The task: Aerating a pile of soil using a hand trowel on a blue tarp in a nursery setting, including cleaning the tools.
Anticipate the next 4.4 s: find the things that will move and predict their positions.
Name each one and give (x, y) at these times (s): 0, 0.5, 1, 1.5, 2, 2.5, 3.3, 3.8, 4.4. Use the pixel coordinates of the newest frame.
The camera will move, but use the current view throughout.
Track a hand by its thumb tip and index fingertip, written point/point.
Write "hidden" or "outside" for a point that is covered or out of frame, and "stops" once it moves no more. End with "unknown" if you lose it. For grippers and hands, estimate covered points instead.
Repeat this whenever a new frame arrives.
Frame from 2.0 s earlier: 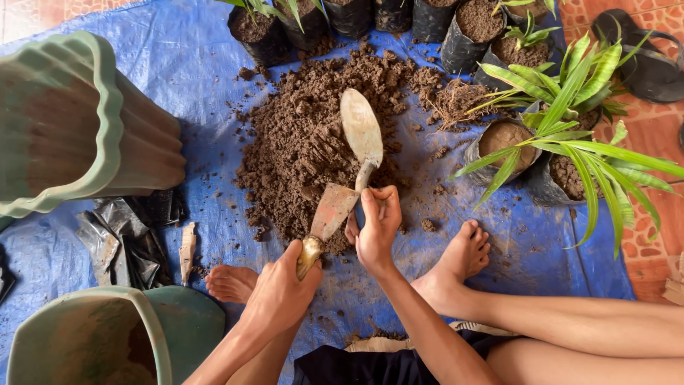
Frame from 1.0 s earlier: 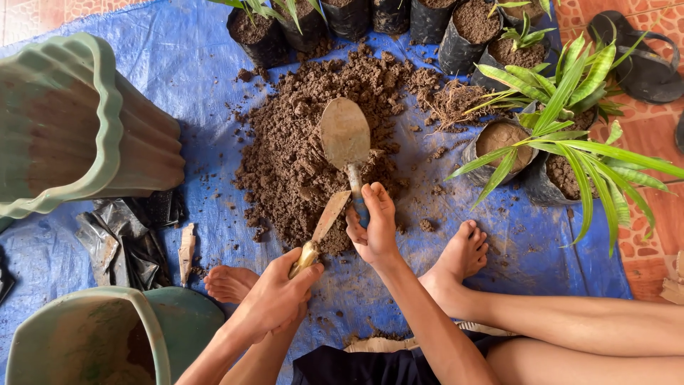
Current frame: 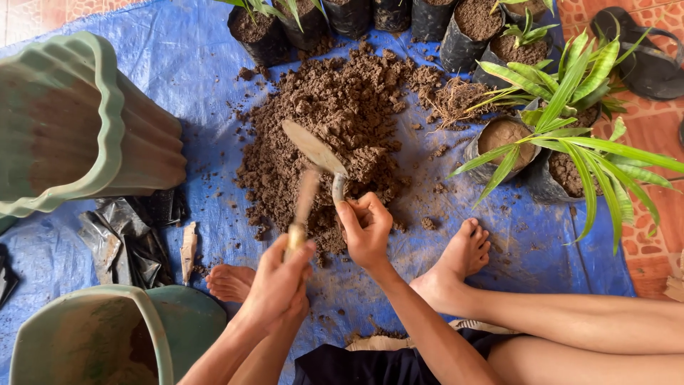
oval-bladed trowel with blue handle: (327, 160) (345, 165) (350, 169) (355, 171) (346, 174) (323, 171) (356, 174) (361, 176) (345, 221)
rusty flat scraper with wooden handle: (303, 209) (316, 214) (311, 217) (324, 223) (319, 219) (312, 219) (305, 215) (305, 226) (279, 232)
left hand: (309, 245)/(307, 251) (310, 255)/(296, 256) (300, 261)/(285, 262) (315, 264)/(300, 274) (314, 260)/(303, 269) (306, 262)/(294, 269) (301, 253)/(291, 249) (300, 260)/(289, 238) (265, 232)/(264, 227)
right hand: (340, 208)/(351, 220) (351, 199)/(362, 187) (349, 202)/(361, 183) (350, 204)/(348, 200) (343, 206)/(342, 201) (337, 211)/(335, 205) (358, 199)/(361, 195) (364, 202)/(367, 206) (368, 231)/(367, 224)

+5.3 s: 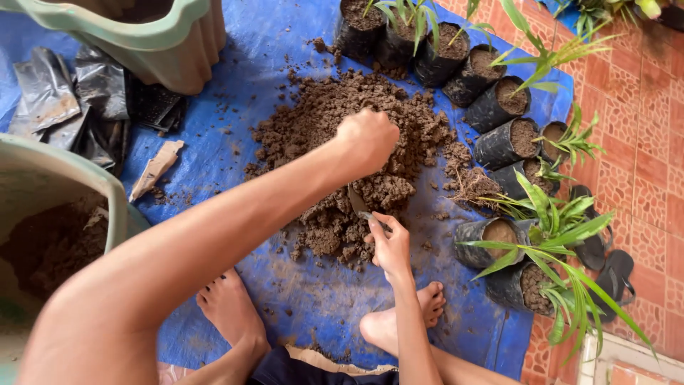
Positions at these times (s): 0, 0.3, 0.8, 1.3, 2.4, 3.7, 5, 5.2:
oval-bladed trowel with blue handle: (360, 206) (383, 214) (402, 214) (378, 215) (374, 197) (389, 235) (381, 194) (378, 229)
rusty flat scraper with wooden handle: (350, 186) (356, 187) (374, 192) hidden (363, 172) (368, 177) hidden hidden
left hand: (370, 143)/(364, 148) (368, 151)/(363, 150) (361, 174)/(362, 169) (367, 145)/(369, 152) (358, 134)/(365, 130) (368, 142)/(368, 145) (375, 138)/(378, 138) (375, 144)/(376, 145)
right hand: (374, 221)/(375, 217) (399, 228)/(399, 224) (416, 226)/(415, 219) (399, 232)/(389, 228) (388, 202)/(381, 204) (412, 256)/(403, 258) (394, 200)/(396, 215) (398, 251)/(399, 258)

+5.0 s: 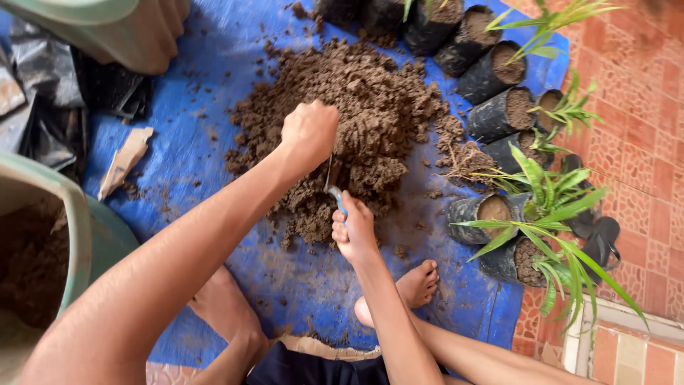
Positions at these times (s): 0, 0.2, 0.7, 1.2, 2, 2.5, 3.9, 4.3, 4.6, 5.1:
oval-bladed trowel with blue handle: (331, 187) (332, 221) (343, 187) (344, 225) (350, 231) (345, 180) (344, 229) (340, 181) (338, 194) (334, 185)
left hand: (317, 133)/(320, 132) (319, 139)/(320, 140) (317, 130)/(319, 131) (308, 124)/(313, 133) (309, 139)/(309, 133) (309, 132)/(311, 126) (309, 148)/(304, 144) (303, 134)/(303, 134) (306, 136)/(306, 138) (312, 141)/(307, 131)
right hand: (345, 191)/(349, 206) (353, 239)/(356, 246) (356, 189)/(361, 203) (366, 250)/(363, 254) (372, 253)/(372, 266) (356, 182)/(357, 196) (364, 251)/(361, 263) (351, 181)/(346, 193) (348, 208)/(341, 216) (347, 193)/(343, 207)

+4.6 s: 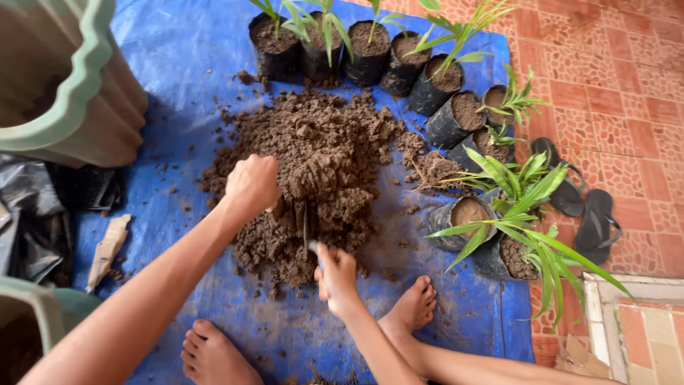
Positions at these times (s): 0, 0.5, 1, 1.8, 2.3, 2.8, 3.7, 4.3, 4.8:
oval-bladed trowel with blue handle: (308, 235) (303, 228) (307, 253) (310, 214) (316, 276) (309, 223) (304, 232) (306, 249) (306, 221)
left hand: (262, 190)/(262, 192) (271, 192)/(265, 184) (272, 191)/(268, 183) (274, 191)/(266, 183) (264, 197)/(257, 195) (274, 195)/(262, 189) (274, 192)/(261, 181) (265, 186)/(262, 181) (262, 175)/(265, 176)
right hand: (320, 246)/(316, 256) (316, 232)/(317, 246) (319, 265)/(321, 278) (320, 215)/(322, 228) (333, 299)/(335, 309) (321, 224)/(323, 238) (319, 243)/(321, 256) (319, 257)/(320, 272) (319, 230)/(314, 241)

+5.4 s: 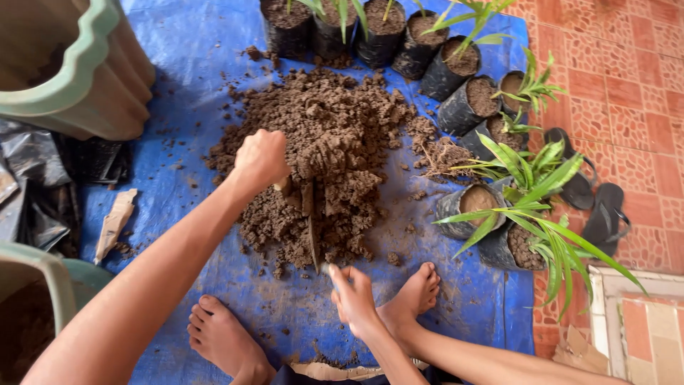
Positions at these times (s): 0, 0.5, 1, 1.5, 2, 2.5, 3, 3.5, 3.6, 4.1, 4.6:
oval-bladed trowel with blue handle: (314, 251) (314, 205) (314, 226) (315, 223) (315, 213) (338, 293) (325, 244) (328, 241) stops
rusty flat scraper with wooden handle: (287, 190) (290, 190) (287, 191) (288, 187) (289, 192) (288, 187) (288, 184) (289, 191) (290, 188) (319, 176) hidden
left hand: (278, 174)/(274, 170) (284, 173)/(276, 164) (285, 175)/(276, 163) (280, 176)/(272, 176) (286, 177)/(275, 169) (277, 178)/(273, 173) (283, 179)/(272, 172) (281, 187)/(265, 199) (281, 191)/(268, 205) (299, 168)/(296, 171) (317, 186)/(317, 188)
right hand: (331, 268)/(333, 282) (326, 206)/(327, 220) (324, 238)/(326, 253) (327, 233)/(330, 246) (325, 217)/(328, 233) (348, 322)/(357, 319) (322, 246)/(327, 250) (326, 245)/(329, 249) stops

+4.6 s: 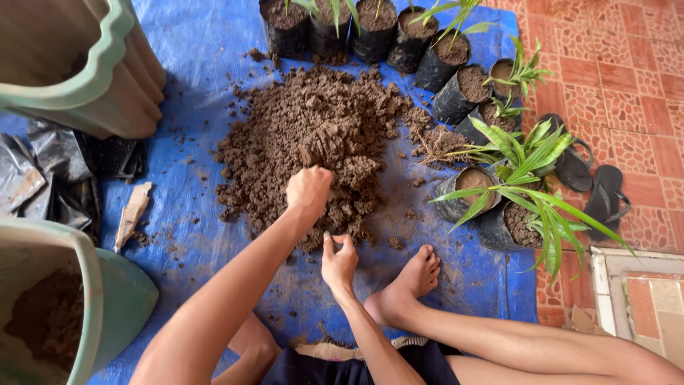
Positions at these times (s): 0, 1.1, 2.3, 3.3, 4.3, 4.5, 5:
oval-bladed trowel with blue handle: (327, 233) (327, 243) (327, 242) (353, 217) (476, 139) (416, 108) (347, 140)
rusty flat scraper with wooden handle: hidden (307, 183) (300, 194) (303, 207) (289, 211) (282, 173) (313, 153)
left hand: (311, 184)/(311, 185) (291, 190)/(290, 187) (297, 201)/(290, 202) (293, 214)/(283, 222) (277, 224)/(267, 251) (265, 194)/(259, 222) (302, 164)/(300, 189)
right hand: (325, 237)/(328, 241) (325, 245)/(330, 249) (327, 246)/(332, 249) (358, 249)/(365, 243) (524, 185)/(535, 153) (460, 147)/(463, 113) (358, 168)/(364, 173)

